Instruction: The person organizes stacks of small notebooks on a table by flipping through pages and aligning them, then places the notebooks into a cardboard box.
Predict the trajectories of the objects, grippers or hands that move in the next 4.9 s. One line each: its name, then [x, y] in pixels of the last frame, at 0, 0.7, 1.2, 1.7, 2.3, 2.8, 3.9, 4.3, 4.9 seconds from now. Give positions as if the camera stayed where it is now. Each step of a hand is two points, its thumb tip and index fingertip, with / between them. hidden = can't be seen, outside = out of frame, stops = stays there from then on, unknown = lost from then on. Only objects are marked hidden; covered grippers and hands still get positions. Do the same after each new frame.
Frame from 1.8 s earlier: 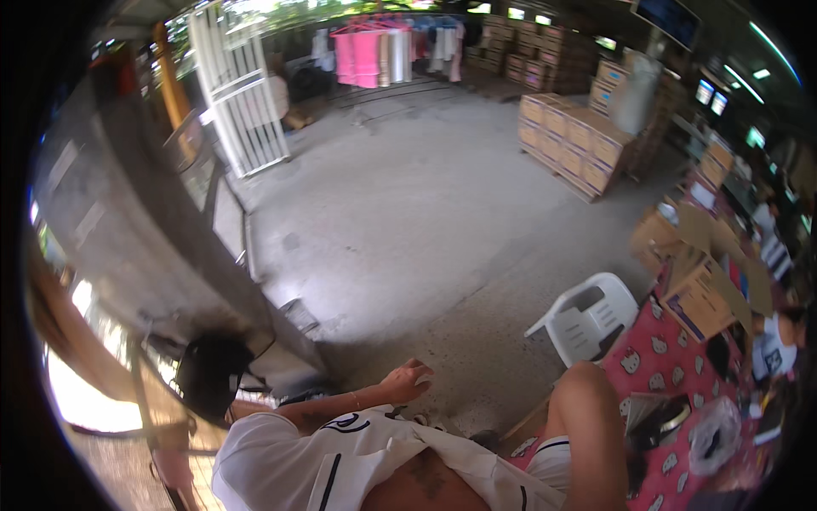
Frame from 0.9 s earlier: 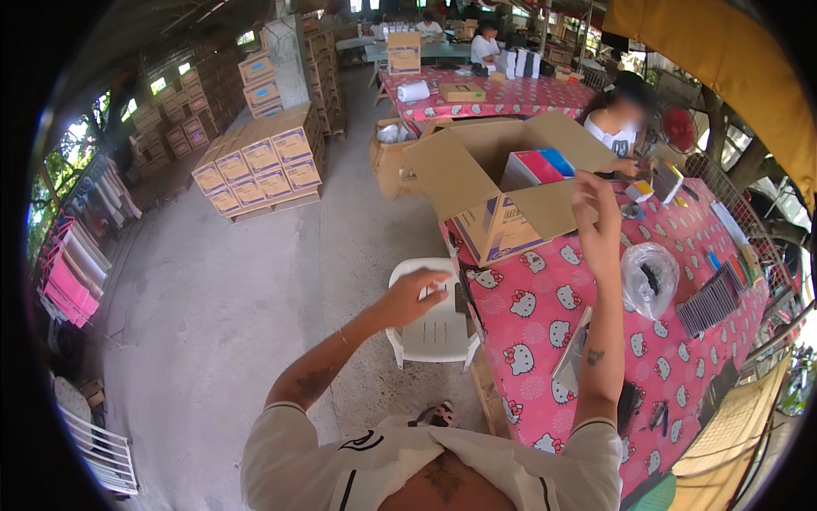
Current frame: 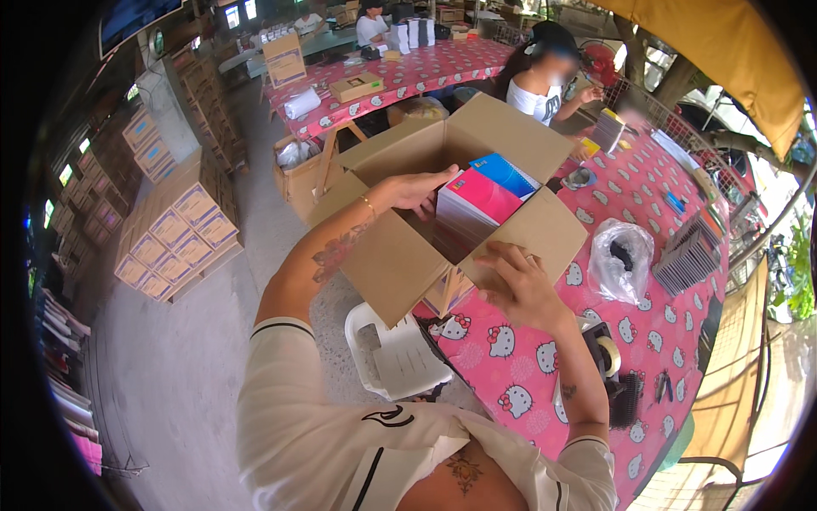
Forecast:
thick stack of pink notebooks: [475, 204] [473, 200] [470, 194] [468, 191] [421, 158] [352, 161] [422, 155] [525, 212] [662, 338]
loose gray notebook backing sheet: hidden hidden hidden hidden [467, 223] [460, 229] [505, 185] [600, 220] [678, 328]
left hand: [455, 164]/[458, 193] [467, 166]/[464, 193] [458, 153]/[465, 191] [466, 156]/[472, 185] [402, 136]/[411, 146] [316, 161]/[340, 163] [377, 169]/[422, 162] [453, 211]/[504, 208] [590, 324]/[630, 312]
right hand: [486, 295]/[482, 260] [484, 237]/[491, 205] [484, 237]/[493, 202] [482, 233]/[488, 203] [501, 190]/[508, 180] [463, 224]/[461, 221] [492, 217]/[484, 192] [558, 273]/[563, 246] [656, 347]/[704, 321]

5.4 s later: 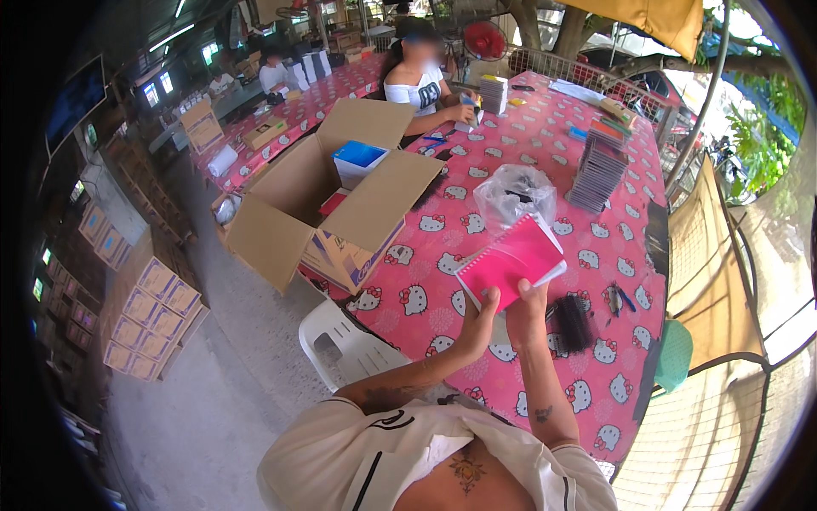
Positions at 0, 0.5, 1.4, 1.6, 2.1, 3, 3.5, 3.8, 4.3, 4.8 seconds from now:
thick stack of pink notebooks: [512, 263] [523, 317] [525, 318] [521, 342] [512, 367] [511, 362] [519, 373] [524, 363] [537, 284] [569, 239]
left hand: [492, 288]/[486, 269] [514, 325]/[500, 290] [481, 319]/[481, 287] [465, 368]/[486, 348] [494, 383]/[524, 368] [496, 337]/[502, 326] [492, 394]/[536, 350] [505, 381]/[539, 337] [543, 284]/[535, 261] [443, 280]/[444, 262]
right hand: [525, 281]/[531, 251] [552, 327]/[527, 308] [559, 330]/[562, 309] [532, 351]/[550, 314] [514, 363]/[524, 331] [494, 395]/[551, 363] [502, 394]/[544, 360] [517, 389]/[557, 346] [539, 300]/[561, 269] [578, 232]/[580, 237]

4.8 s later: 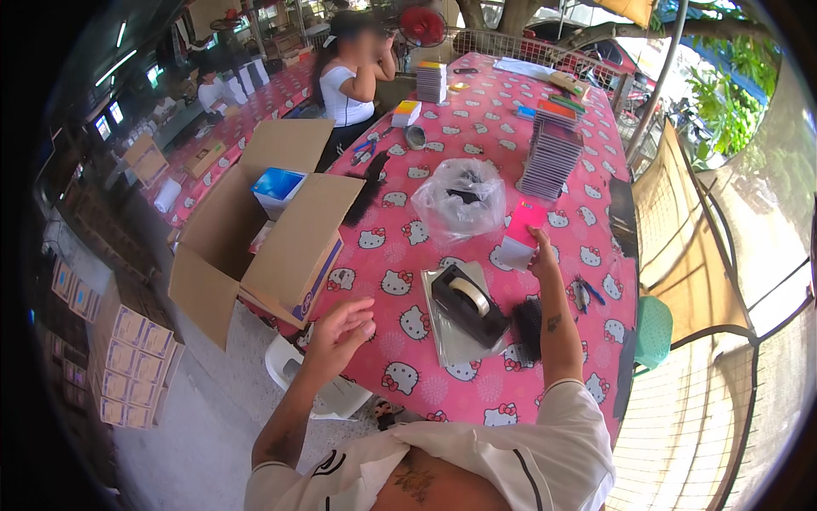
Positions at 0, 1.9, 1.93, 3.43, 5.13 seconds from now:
small stack of pink notebooks: [262, 238] [313, 252] [313, 252] [248, 203] [469, 345]
left hand: [371, 324]/[371, 301] [255, 310]/[228, 286] [255, 310]/[229, 286] [246, 306]/[226, 283] [449, 337]/[445, 329]
right hand: [530, 229]/[533, 231] [268, 262]/[277, 254] [267, 261]/[276, 254] [266, 223]/[241, 221] [495, 348]/[492, 338]

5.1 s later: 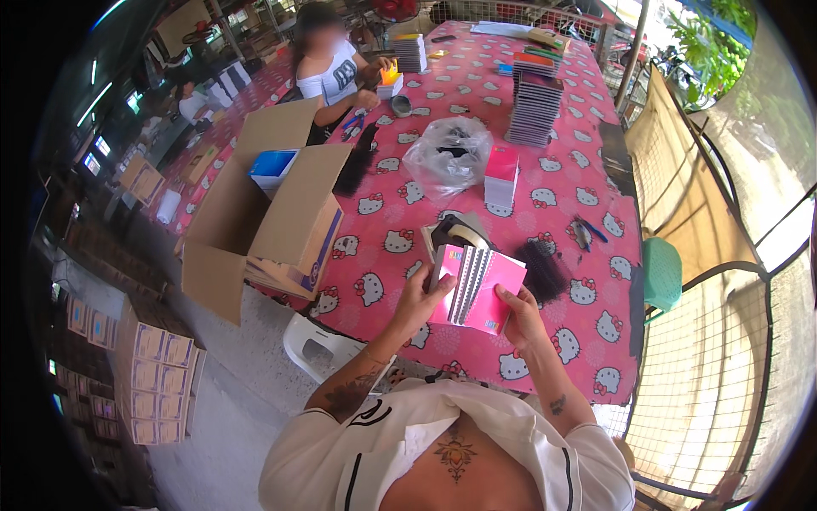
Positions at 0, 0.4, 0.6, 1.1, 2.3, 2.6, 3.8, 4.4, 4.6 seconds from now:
small stack of pink notebooks: [476, 289] [469, 292] [468, 293] [468, 297] [463, 315] [463, 324] [454, 264] [509, 154] [505, 158]
left hand: [453, 278]/[450, 273] [449, 283]/[448, 272] [449, 284]/[448, 275] [442, 287]/[433, 279] [447, 338]/[454, 302] [447, 342]/[452, 306] [451, 276]/[440, 258] [377, 291]/[375, 276] [353, 304]/[351, 288]
right hand: [501, 286]/[497, 278] [500, 289]/[492, 281] [499, 290]/[491, 282] [483, 294]/[478, 288] [456, 288]/[449, 283] [454, 346]/[465, 302] [457, 285]/[468, 254] [514, 150]/[512, 159] [506, 152]/[516, 165]

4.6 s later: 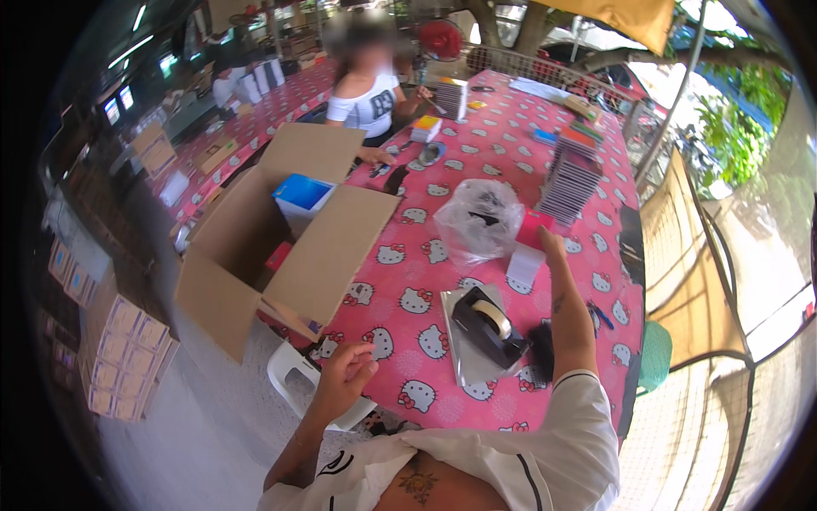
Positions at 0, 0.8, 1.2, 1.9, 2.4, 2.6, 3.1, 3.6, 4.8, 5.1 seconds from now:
small stack of pink notebooks: [534, 230] [512, 222] stops
small stack of pink notebooks: [278, 257] [278, 257] [339, 276] [339, 280] [336, 277] [329, 275] [335, 275] [330, 275] [337, 278] [340, 278]
left hand: [374, 366]/[373, 348] [229, 299]/[228, 287] [204, 323]/[204, 315] [208, 321]/[208, 314] [210, 318]/[211, 312] [210, 320]/[210, 313] [213, 324]/[212, 316] stops
right hand: [538, 225]/[543, 238] [267, 245]/[263, 233] [318, 281]/[307, 278] [320, 282]/[309, 284] [317, 281]/[308, 279] [302, 280]/[307, 278] [302, 277]/[313, 273] [294, 285]/[310, 280] [308, 287]/[307, 279] [311, 287]/[309, 280]

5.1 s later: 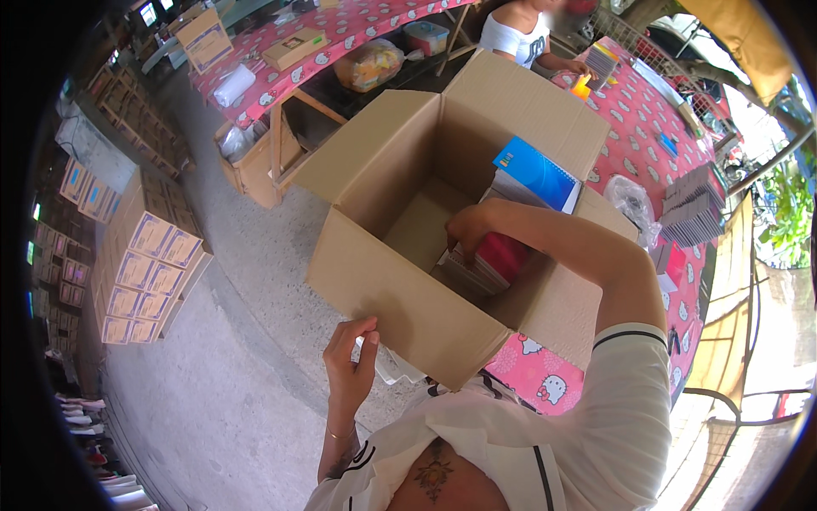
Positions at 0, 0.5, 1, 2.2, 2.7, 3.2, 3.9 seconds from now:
small stack of pink notebooks: [495, 257] [493, 258] [494, 258] [490, 261] [492, 255] [492, 253] [454, 225]
left hand: [373, 334]/[372, 322] [371, 333]/[371, 322] [372, 333]/[372, 321] [373, 329]/[374, 317] [374, 329]/[373, 318] [374, 333]/[373, 322] [402, 316]/[345, 263]
right hand: [470, 268]/[454, 250] [469, 268]/[451, 246] [468, 267]/[447, 248] [464, 268]/[450, 254] [458, 263]/[454, 251] [482, 263]/[456, 246] [465, 239]/[425, 194]

